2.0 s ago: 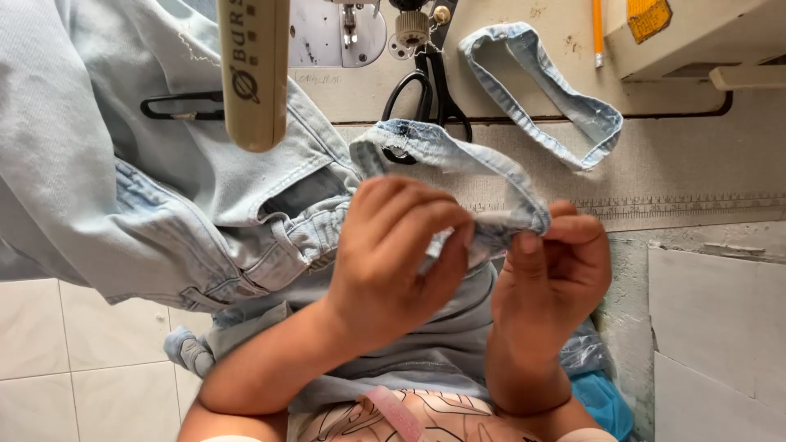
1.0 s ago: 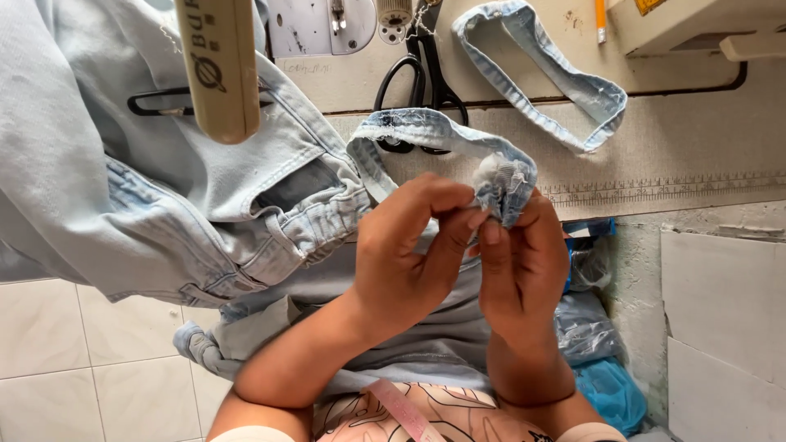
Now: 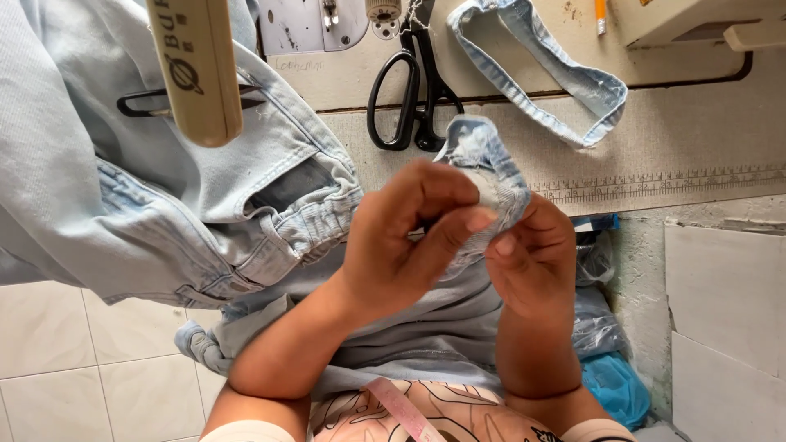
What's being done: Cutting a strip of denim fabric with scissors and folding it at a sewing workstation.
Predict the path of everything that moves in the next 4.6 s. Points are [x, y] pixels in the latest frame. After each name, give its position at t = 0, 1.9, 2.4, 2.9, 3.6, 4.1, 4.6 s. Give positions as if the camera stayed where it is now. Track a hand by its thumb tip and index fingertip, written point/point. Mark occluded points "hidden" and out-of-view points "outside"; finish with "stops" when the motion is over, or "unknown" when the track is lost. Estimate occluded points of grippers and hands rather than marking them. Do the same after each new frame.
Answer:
light denim hem loop: [489, 178] [547, 182] [549, 179] [474, 149] [456, 177] [433, 169] [437, 158]
right hand: [504, 239]/[490, 209] [605, 181]/[598, 157] [619, 134]/[615, 165] [562, 95]/[572, 78] [502, 211]/[489, 210] [471, 248]/[470, 201] [470, 220]/[465, 215]

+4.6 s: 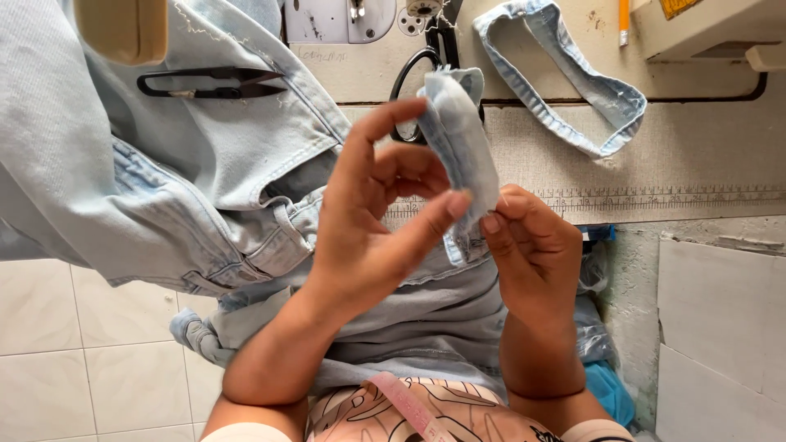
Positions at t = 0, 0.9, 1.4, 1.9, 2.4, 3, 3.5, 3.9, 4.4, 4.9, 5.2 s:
light denim hem loop: [461, 153] [442, 150] [428, 161] [441, 151] [422, 153] [462, 142] [441, 173] [488, 144] [489, 210] [507, 180] [477, 124]
left hand: [462, 195]/[422, 105] [465, 203]/[444, 164] [434, 178]/[386, 125] [442, 184]/[416, 126] [422, 180]/[390, 123] [470, 237]/[414, 102] [453, 168]/[411, 76] [470, 204]/[460, 186] [482, 178]/[524, 140] [383, 136]/[384, 131] [360, 188]/[338, 189]
right hand: [486, 218]/[481, 213] [496, 200]/[485, 204] [657, 174]/[639, 170] [482, 178]/[475, 173] [641, 129]/[630, 127] [492, 199]/[491, 194] [445, 251]/[440, 234] [516, 201]/[546, 202] [531, 202]/[526, 145] [652, 234]/[636, 222] [546, 196]/[563, 175]

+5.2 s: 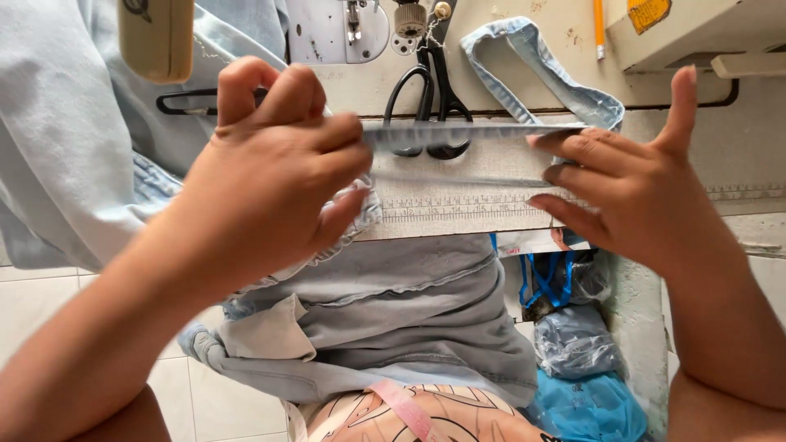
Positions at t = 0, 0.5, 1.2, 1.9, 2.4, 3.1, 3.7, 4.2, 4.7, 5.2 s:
light denim hem loop: [461, 133] [494, 116] [464, 205] [434, 197] [436, 194] [450, 181] [461, 180] [452, 179] [443, 163] [417, 177]
left hand: [353, 191]/[333, 193] [356, 109]/[407, 63] [363, 177]/[342, 215] [387, 197]/[408, 205] [388, 194]/[370, 223] [402, 192]/[391, 222] [400, 188]/[390, 222] [403, 192]/[395, 223] [378, 200]/[408, 120] [421, 225]/[404, 135]
right hand: [530, 199]/[545, 179] [561, 182]/[555, 180] [581, 208]/[586, 228] [458, 211]/[452, 206] [468, 209]/[466, 205] [650, 171]/[647, 167] [513, 176]/[513, 172] [481, 170]/[478, 168] [460, 248]/[467, 208] [451, 245]/[437, 238]

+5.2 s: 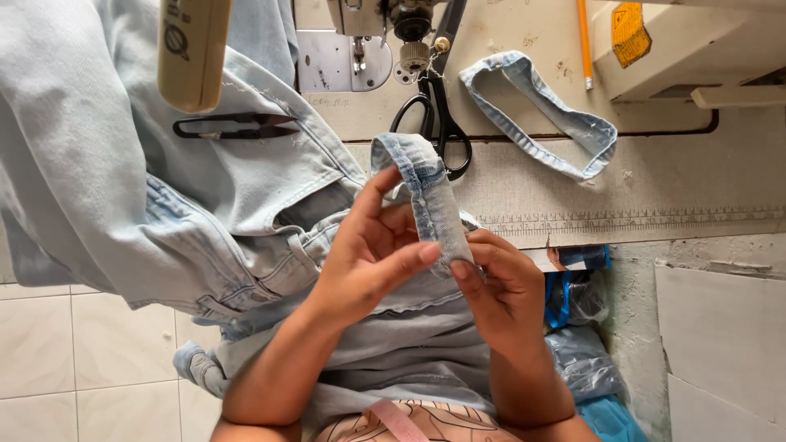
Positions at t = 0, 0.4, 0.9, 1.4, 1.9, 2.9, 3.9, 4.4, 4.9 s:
light denim hem loop: [427, 196] [404, 198] [427, 211] [629, 215] [597, 132] [597, 132] [630, 127] [594, 186] [380, 311]
light denim hem loop: [539, 115] [539, 115] [539, 115] [539, 115] [539, 115] [539, 115] [602, 143] [590, 191] [449, 233]
black thread snips: [236, 126] [236, 126] [236, 126] [236, 126] [236, 126] [238, 122] [539, 117] [560, 76] [560, 76]
left hand: [430, 243]/[412, 157] [394, 214]/[358, 152] [295, 207]/[291, 251] [245, 206]/[240, 259] [188, 211]/[193, 256] [231, 134]/[212, 99] [536, 158]/[533, 100] unknown
right hand: [458, 262]/[443, 255] [456, 277]/[448, 263] [506, 294]/[477, 243] [659, 276]/[718, 175] [586, 206]/[576, 191] [487, 29]/[496, 57] [676, 141]/[680, 93] [669, 133]/[675, 127] [510, 205]/[474, 177]

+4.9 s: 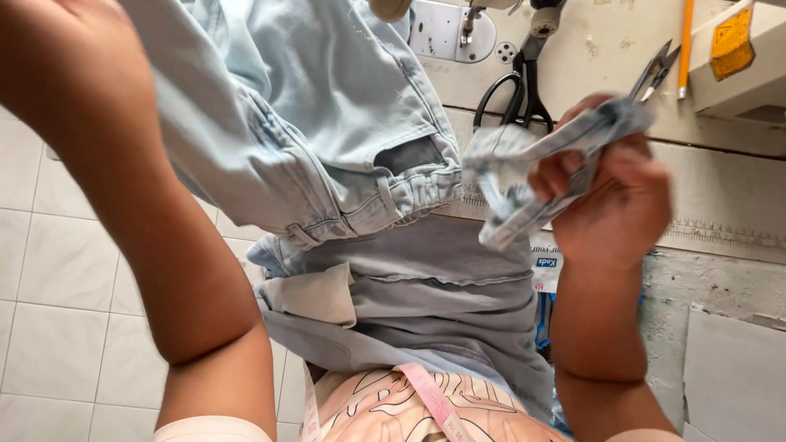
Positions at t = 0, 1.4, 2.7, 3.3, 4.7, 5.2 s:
pale blue jeans: [295, 110] [264, 78] [252, 81] [249, 81] [481, 324] [432, 308]
left hand: outside [398, 129]/[382, 144] [394, 66]/[376, 63] [401, 75]/[382, 68] [201, 235]/[168, 243] [191, 110]/[125, 109]
right hand: [606, 162]/[581, 131] [417, 214]/[393, 164] [427, 179]/[458, 147] [362, 244]/[406, 259] [699, 384]/[702, 371] [625, 272]/[643, 265]

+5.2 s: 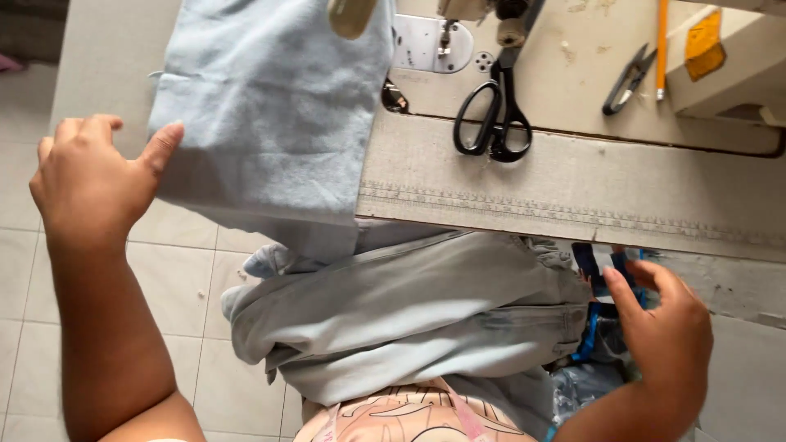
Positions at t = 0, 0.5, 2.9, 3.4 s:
light blue jeans: [270, 110] [274, 81] [278, 109] [279, 122]
left hand: [178, 127]/[115, 127] outside/[61, 73] outside outside
right hand: [611, 274]/[630, 267] [454, 256]/[422, 185] [283, 270]/[283, 263] [337, 34]/[328, 9]

